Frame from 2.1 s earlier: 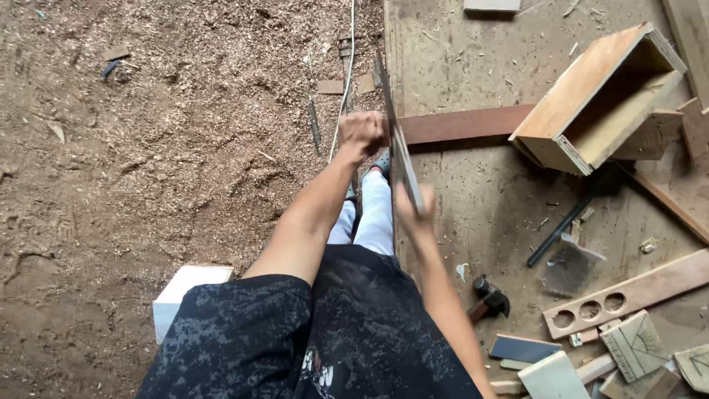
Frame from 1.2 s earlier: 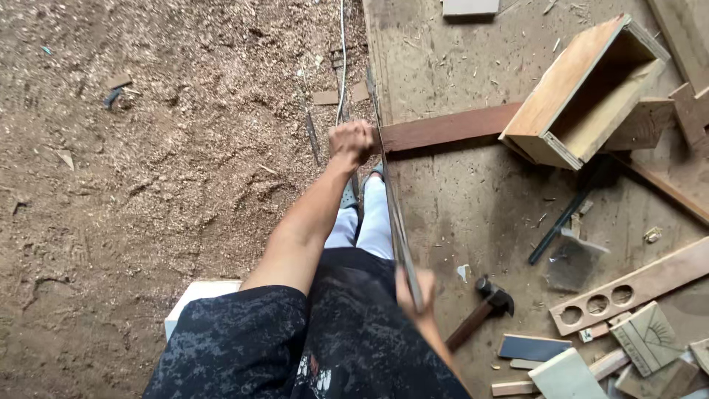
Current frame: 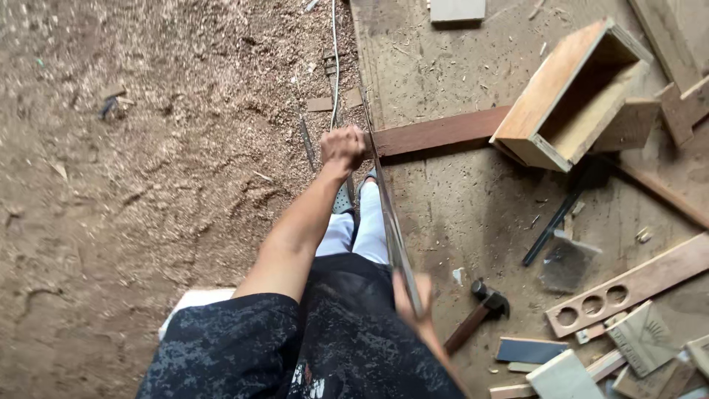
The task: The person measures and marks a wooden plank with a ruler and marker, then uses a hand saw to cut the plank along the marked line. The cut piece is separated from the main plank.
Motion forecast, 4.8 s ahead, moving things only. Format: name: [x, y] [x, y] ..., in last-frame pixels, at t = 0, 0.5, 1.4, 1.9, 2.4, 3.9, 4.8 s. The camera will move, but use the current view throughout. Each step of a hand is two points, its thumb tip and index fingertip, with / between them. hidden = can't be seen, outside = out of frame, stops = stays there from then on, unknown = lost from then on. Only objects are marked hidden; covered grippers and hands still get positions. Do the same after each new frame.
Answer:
hand saw: [383, 197] [373, 148] [384, 199] [389, 216] [383, 183] [371, 127] [383, 193]
left hand: [357, 130]/[353, 147] [364, 136]/[354, 150] [357, 133]/[353, 149] [360, 135]/[355, 154] [358, 135]/[354, 151] [358, 124]/[352, 136] [355, 124]/[350, 132]
right hand: [395, 273]/[397, 287] [385, 217]/[386, 228] [395, 275]/[398, 288] [406, 293]/[410, 307] [390, 245]/[393, 251] [382, 195]/[381, 207] [397, 271]/[400, 278]

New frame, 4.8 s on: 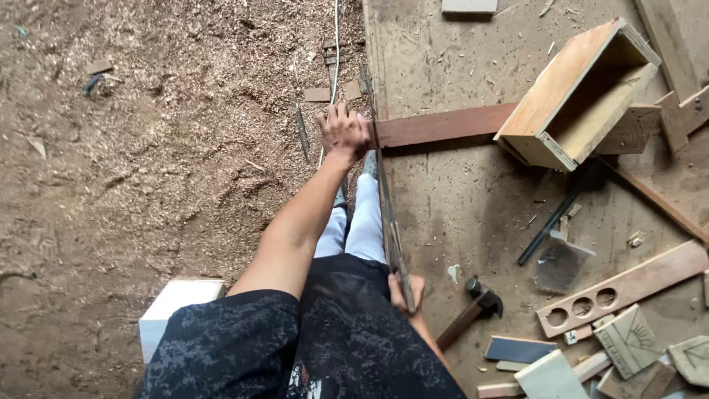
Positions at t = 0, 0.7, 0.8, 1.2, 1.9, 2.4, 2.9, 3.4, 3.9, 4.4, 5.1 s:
hand saw: [383, 191] [381, 185] [378, 162] [380, 196] [381, 191] [381, 190] [380, 180] [374, 133] [381, 106] [385, 137] [381, 114]
left hand: [360, 118]/[354, 126] [359, 113]/[355, 127] [359, 112]/[354, 130] [359, 109]/[352, 128] [356, 108]/[352, 127] [361, 103]/[354, 124] [359, 103]/[353, 121] [356, 97]/[351, 115] [359, 99]/[354, 120] stops
right hand: [392, 271]/[395, 278] [384, 264]/[386, 274] [380, 237]/[384, 249] [381, 265]/[382, 272] [378, 271]/[379, 283] [381, 270]/[383, 283] [380, 246]/[381, 253] [373, 207]/[378, 221] [380, 189]/[381, 204] [383, 211]/[386, 225] [381, 197]/[383, 212]

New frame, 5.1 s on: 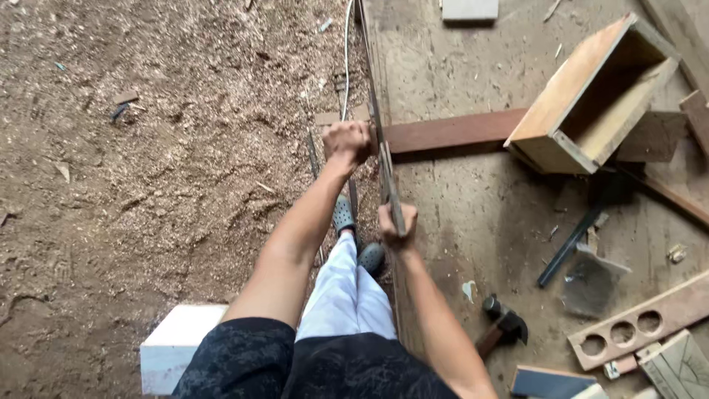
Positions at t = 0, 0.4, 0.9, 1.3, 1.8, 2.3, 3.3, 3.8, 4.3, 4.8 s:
hand saw: [379, 133] [386, 199] [381, 130] [391, 210] [384, 192] [384, 187] [378, 129] [380, 171] [386, 217] [383, 192]
left hand: [362, 119]/[356, 141] [362, 119]/[357, 136] [361, 122]/[357, 142] [362, 121]/[359, 140] [363, 111]/[359, 129] [364, 114]/[361, 111] [365, 111]/[359, 128] stops
right hand: [384, 213]/[387, 228] [389, 282]/[391, 291] [386, 201]/[388, 215] [394, 288]/[396, 302] [389, 266]/[389, 277] [388, 271]/[392, 286] [382, 203]/[386, 219] [384, 250]/[388, 266] [386, 297]/[386, 309] [386, 271]/[389, 283]

